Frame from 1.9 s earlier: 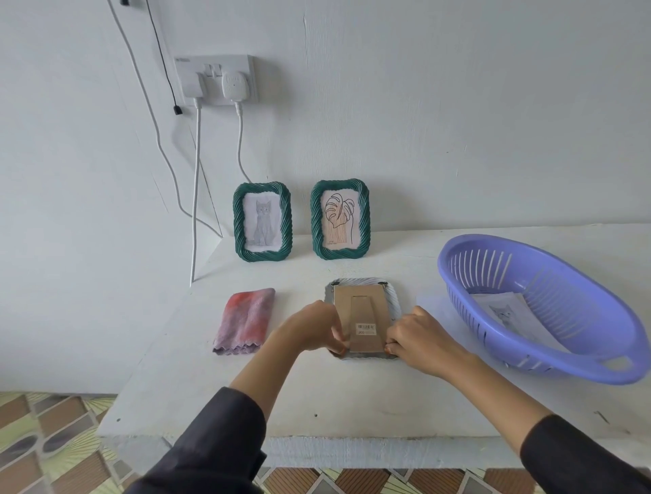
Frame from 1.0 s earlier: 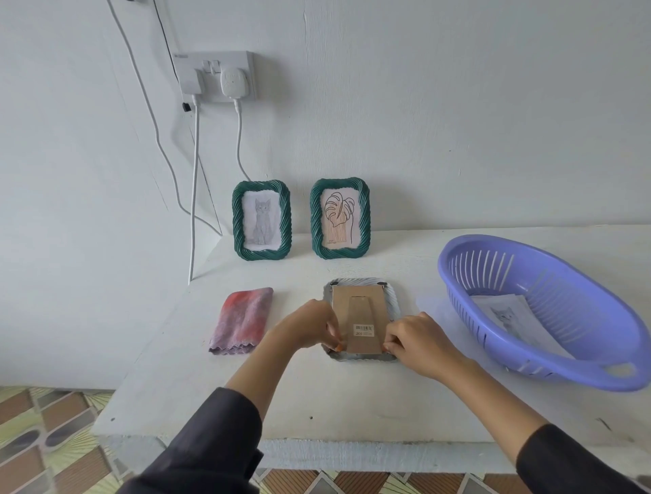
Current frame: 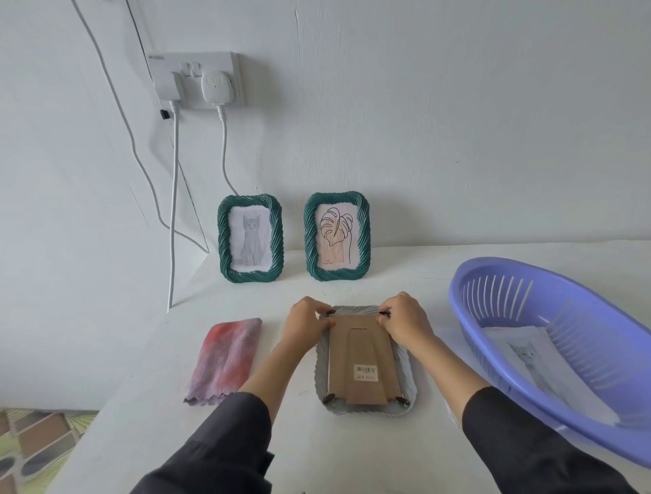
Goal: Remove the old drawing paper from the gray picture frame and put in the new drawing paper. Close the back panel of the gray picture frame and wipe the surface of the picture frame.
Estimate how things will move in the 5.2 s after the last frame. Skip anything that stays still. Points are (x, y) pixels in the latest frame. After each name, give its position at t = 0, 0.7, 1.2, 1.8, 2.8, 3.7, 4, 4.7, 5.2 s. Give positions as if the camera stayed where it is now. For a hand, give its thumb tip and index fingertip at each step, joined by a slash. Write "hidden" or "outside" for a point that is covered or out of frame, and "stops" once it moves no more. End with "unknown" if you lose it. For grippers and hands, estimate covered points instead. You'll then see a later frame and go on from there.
gray picture frame: (364, 360) (364, 360) (364, 360) (364, 360) (380, 354) (330, 382) (329, 388) (307, 418) (307, 418)
pink and purple cloth: (225, 361) (225, 361) (225, 361) (225, 361) (225, 361) (225, 361) (225, 361) (238, 361) (315, 330)
left hand: (330, 316)/(330, 305) (335, 316)/(331, 305) (335, 317)/(334, 309) (335, 318)/(333, 311) (324, 325)/(329, 325) (309, 338)/(309, 311) (308, 342)/(310, 320) (253, 350)/(219, 331) (330, 295)/(305, 289)
right hand: (385, 316)/(388, 315) (382, 317)/(386, 312) (383, 316)/(383, 317) (385, 316)/(384, 319) (413, 314)/(418, 308) (369, 348)/(373, 324) (372, 348)/(376, 323) (373, 350)/(376, 325) (323, 309)/(320, 309)

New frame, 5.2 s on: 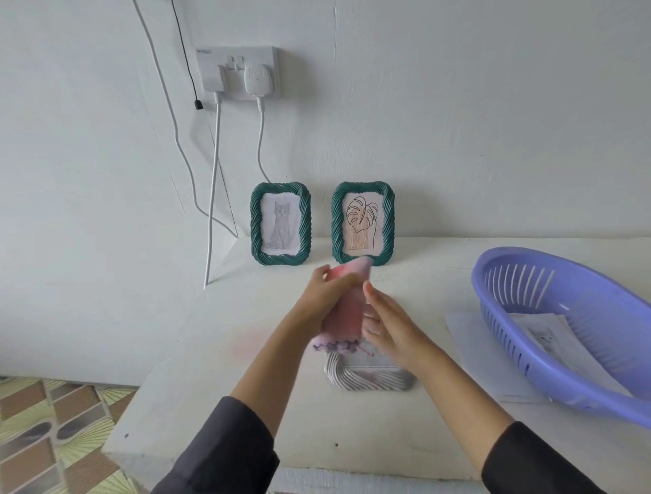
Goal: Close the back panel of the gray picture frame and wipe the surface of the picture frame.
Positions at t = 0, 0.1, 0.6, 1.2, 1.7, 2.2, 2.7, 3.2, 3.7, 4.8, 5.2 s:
pink and purple cloth: (346, 306) (364, 310) (379, 305) (380, 329) (384, 321) (387, 342) (384, 357) (373, 323) (418, 307) (246, 336) (236, 330)
left hand: (361, 274)/(334, 270) (370, 258)/(358, 271) (335, 313)/(337, 295) (335, 315)/(334, 297) (335, 315)/(333, 297) (335, 315)/(334, 297) (335, 315)/(335, 298) (333, 315)/(335, 298) (344, 286)/(329, 277) (275, 311)/(253, 302) (333, 320)/(314, 321)
right hand: (357, 284)/(350, 287) (353, 288)/(346, 288) (378, 314)/(358, 291) (385, 338)/(352, 318) (388, 322)/(360, 310) (391, 342)/(360, 333) (390, 357)/(357, 351) (373, 326)/(345, 313) (413, 295)/(407, 283) (398, 324)/(401, 308) (393, 333)/(406, 324)

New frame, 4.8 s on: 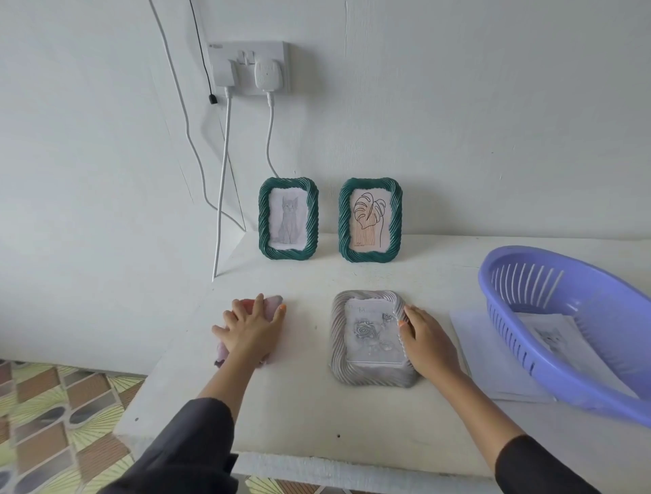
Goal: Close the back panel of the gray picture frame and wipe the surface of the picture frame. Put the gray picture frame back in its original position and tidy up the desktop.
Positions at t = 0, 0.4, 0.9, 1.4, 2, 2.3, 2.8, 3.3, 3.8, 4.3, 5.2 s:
gray picture frame: (371, 337) (371, 337) (379, 312) (429, 233) (475, 196) (470, 201) (461, 217) stops
pink and purple cloth: (252, 328) (239, 323) stops
left hand: (280, 304)/(260, 295) (338, 315)/(319, 315) (351, 309)/(342, 292) (392, 244)/(387, 214) (439, 210)/(436, 183) (435, 216)/(433, 190) (432, 232)/(431, 208) (432, 239)/(427, 225) (428, 238)/(425, 222) (427, 250)/(422, 237) (428, 249)/(422, 237)
right hand: (403, 320)/(406, 304) (397, 329)/(411, 321) (406, 308)/(416, 290) (450, 246)/(453, 236) (489, 212)/(486, 204) (482, 214)/(483, 205) (475, 230)/(479, 222) (476, 229)/(479, 222) (476, 229)/(478, 221) (482, 236)/(477, 231) (485, 237)/(480, 237)

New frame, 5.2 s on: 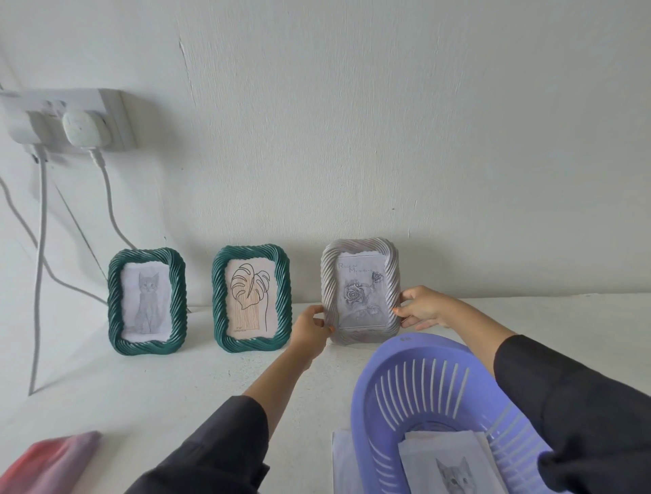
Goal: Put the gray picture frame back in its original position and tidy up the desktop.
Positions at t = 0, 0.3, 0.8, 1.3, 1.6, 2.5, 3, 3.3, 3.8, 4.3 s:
gray picture frame: (360, 290) (361, 291) (362, 290) (361, 290) (361, 291) (348, 311) (359, 317) stops
white sheet of drawing paper: (346, 464) (346, 464) (346, 464) (346, 464) (346, 464) (346, 464) (346, 464) outside (375, 475) (324, 375)
purple plastic basket: (458, 430) (458, 430) (458, 430) (458, 430) (458, 430) (458, 430) (480, 439) (476, 441) (476, 438) (481, 446)
left hand: (329, 329)/(325, 311) (327, 329)/(325, 310) (326, 330)/(326, 310) (326, 328)/(325, 308) (327, 314)/(312, 287) (328, 377)/(325, 344) outside/(317, 482) outside/(341, 485) outside/(335, 490) (284, 417)/(285, 422)
right hand: (392, 312)/(391, 308) (394, 311)/(392, 309) (395, 311)/(394, 311) (393, 314)/(397, 315) (395, 309)/(407, 312) (356, 389)/(374, 363) outside/(379, 458) outside/(378, 459) outside/(376, 456) (357, 422)/(375, 403)

